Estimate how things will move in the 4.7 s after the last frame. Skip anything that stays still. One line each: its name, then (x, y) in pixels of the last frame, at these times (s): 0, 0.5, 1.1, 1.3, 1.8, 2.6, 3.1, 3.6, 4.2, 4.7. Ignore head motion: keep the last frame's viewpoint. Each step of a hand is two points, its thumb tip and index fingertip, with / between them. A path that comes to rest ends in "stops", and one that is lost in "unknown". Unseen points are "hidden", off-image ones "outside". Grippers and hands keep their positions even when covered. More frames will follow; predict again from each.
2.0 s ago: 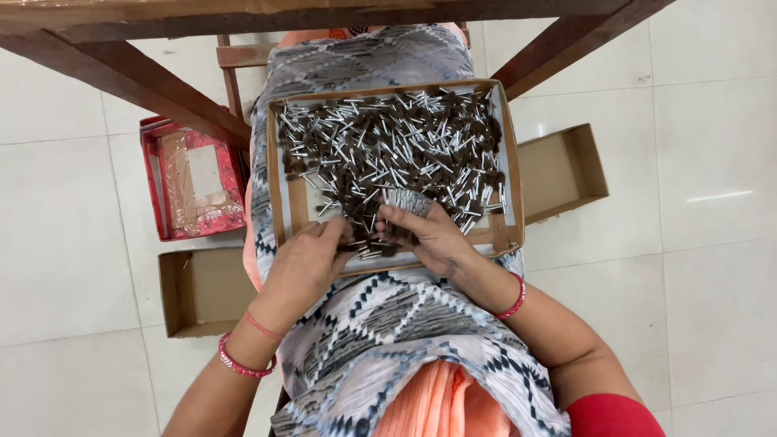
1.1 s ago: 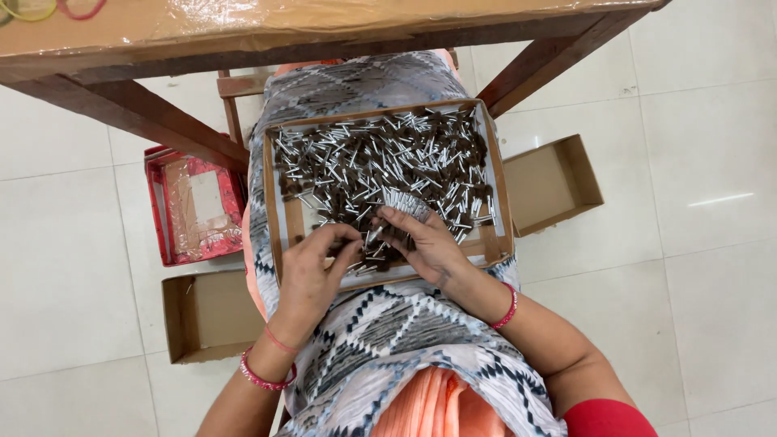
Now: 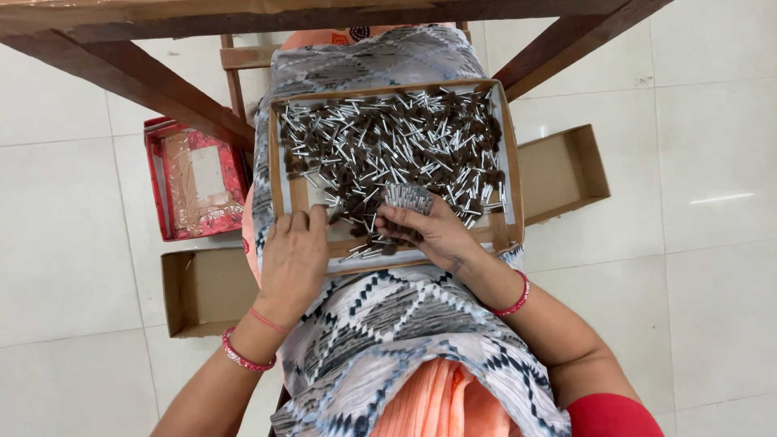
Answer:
bundle of white sticks with brown tips: (406, 209) (412, 209) (418, 220) (408, 221) (407, 226) (411, 216) (417, 204) (415, 219) (419, 216) (429, 203)
left hand: (312, 240)/(313, 223) (365, 234)/(356, 223) (365, 227)/(370, 211) (385, 257)/(397, 242) (407, 260)/(415, 188) (326, 179)/(326, 162) (348, 224)/(359, 198) (410, 259)/(417, 190) (353, 174)/(369, 163) (396, 211)/(391, 190)
right hand: (394, 210)/(386, 200) (401, 217)/(394, 208) (410, 216)/(397, 218) (399, 217)/(388, 212) (389, 237)/(380, 211) (400, 208)/(391, 205) (405, 203)/(397, 199) (397, 226)/(388, 209) (406, 218)/(401, 206) (419, 199)/(413, 191)

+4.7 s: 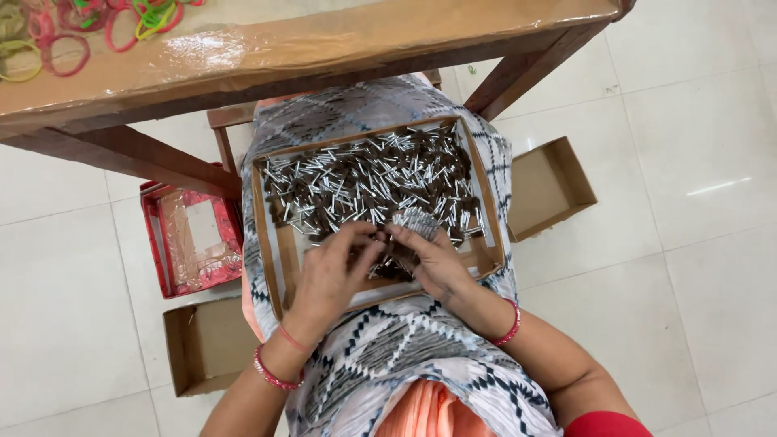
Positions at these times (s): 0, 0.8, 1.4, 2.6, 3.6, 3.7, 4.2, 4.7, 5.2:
bundle of white sticks with brown tips: (412, 233) (399, 232) (396, 232) (393, 237) (396, 234) (397, 234) (396, 236) (403, 230) (403, 230)
left hand: (377, 246)/(370, 227) (376, 243)/(367, 225) (363, 216)/(360, 210) (356, 213)/(357, 190) (368, 240)/(367, 228) (371, 237)/(372, 224) (381, 270)/(392, 214) (369, 239)/(369, 227) (397, 276)/(375, 209)
right hand: (400, 230)/(395, 224) (388, 228)/(379, 224) (386, 234)/(378, 224) (380, 241)/(372, 234) (380, 248)/(372, 230) (381, 247)/(373, 228) (382, 247)/(371, 233) (387, 234)/(380, 227) (390, 234)/(382, 223)

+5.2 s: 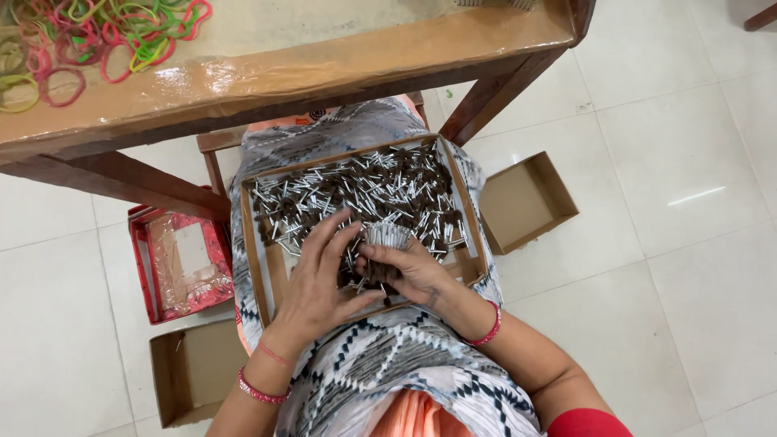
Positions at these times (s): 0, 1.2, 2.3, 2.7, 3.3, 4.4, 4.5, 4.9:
bundle of white sticks with brown tips: (385, 245) (377, 262) (370, 254) (374, 255) (378, 272) (382, 248) (380, 253) (379, 264)
left hand: (379, 288)/(354, 224) (289, 221)/(280, 211) (346, 270)/(327, 258) (323, 254)/(326, 245) (383, 307)/(381, 246) (376, 284)/(364, 249) (384, 283)/(363, 215) (383, 295)/(385, 236)
right hand: (373, 249)/(365, 239) (364, 261)/(358, 258) (358, 257)/(351, 252) (363, 258)/(356, 248) (367, 276)/(357, 259) (377, 252)/(369, 242) (369, 262)/(364, 241) (367, 277)/(357, 253)

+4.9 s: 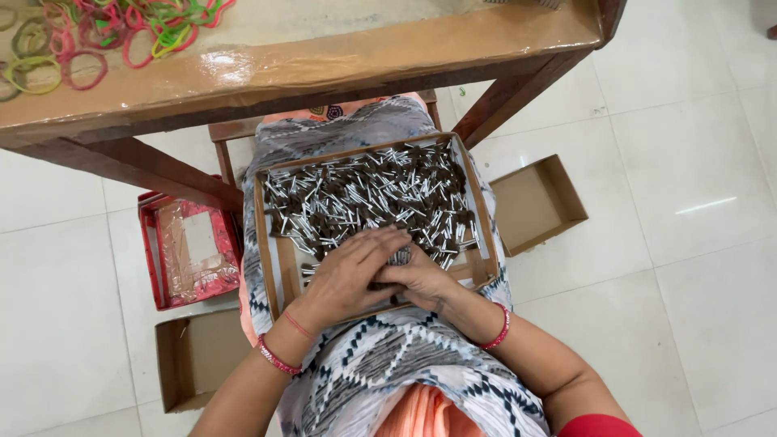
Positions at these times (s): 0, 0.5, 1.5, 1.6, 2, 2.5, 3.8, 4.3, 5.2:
bundle of white sticks with brown tips: (393, 261) (386, 260) (391, 241) (391, 242) (391, 244) (383, 253) (387, 240) (386, 255) (393, 240)
left hand: (397, 292)/(401, 233) (300, 210)/(293, 201) (326, 249)/(320, 230) (304, 232)/(307, 214) (318, 227)/(320, 218) (386, 285)/(379, 223) (368, 256)/(350, 229) (336, 224)/(332, 205) (356, 270)/(377, 247)
right hand: (379, 273)/(369, 248) (374, 266)/(369, 257) (380, 241)/(376, 235) (381, 242)/(378, 236) (380, 243)/(375, 239) (370, 264)/(363, 248) (376, 241)/(371, 233) (374, 266)/(367, 253) (383, 237)/(376, 234)

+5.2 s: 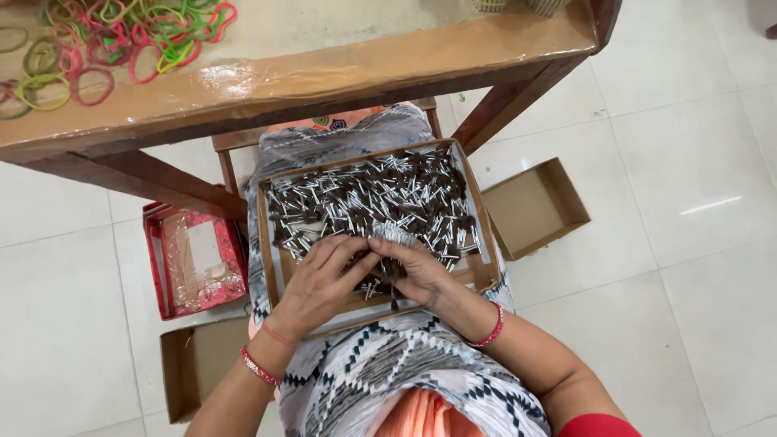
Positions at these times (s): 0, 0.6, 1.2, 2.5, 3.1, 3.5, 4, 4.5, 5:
bundle of white sticks with brown tips: (391, 246) (392, 245) (397, 242) (392, 282) (385, 261) (386, 257) (380, 256) (400, 246) (394, 243)
left hand: (354, 277)/(374, 253) (364, 239)/(368, 226) (382, 267)/(383, 248) (402, 308)/(407, 266) (301, 238)/(302, 225) (311, 225)/(314, 204) (337, 247)/(340, 230) (369, 279)/(378, 263) (363, 238)/(355, 221)
right hand: (381, 243)/(374, 240) (375, 252)/(370, 235) (388, 243)/(379, 236) (382, 289)/(370, 273) (373, 261)/(368, 256) (377, 259)/(370, 253) (374, 246)/(363, 246) (389, 234)/(379, 230) (376, 256)/(375, 230)

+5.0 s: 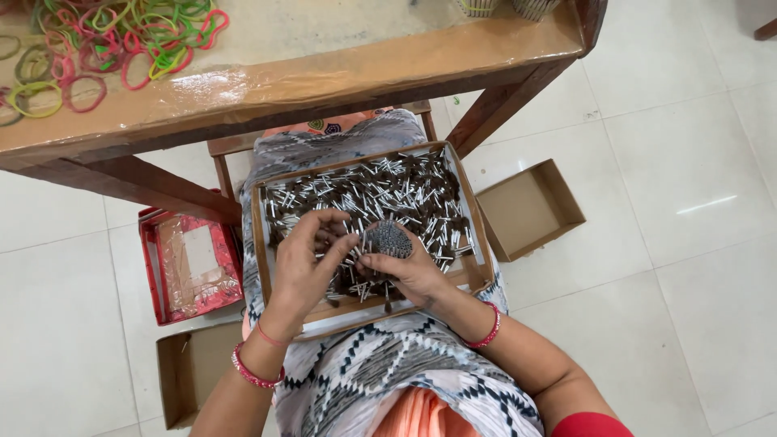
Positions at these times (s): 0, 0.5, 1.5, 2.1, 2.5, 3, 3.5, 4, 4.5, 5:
bundle of white sticks with brown tips: (387, 245) (384, 246) (377, 257) (378, 261) (384, 265) (387, 282) (392, 271) (388, 264) (368, 264) (383, 259)
left hand: (356, 240)/(348, 224) (355, 241)/(354, 231) (376, 288)/(371, 223) (381, 306)/(372, 234) (378, 301)/(385, 238) (389, 316)/(394, 259) (288, 238)/(289, 222) (277, 242)/(272, 241) (343, 281)/(336, 257) (299, 259)/(292, 252)
right hand: (370, 258)/(369, 233) (367, 254)/(363, 234) (366, 267)/(360, 247) (377, 256)/(369, 249) (374, 265)/(364, 244) (381, 278)/(374, 250) (379, 282)/(373, 267) (376, 270)/(372, 256) (352, 266)/(346, 256) (373, 260)/(370, 251)

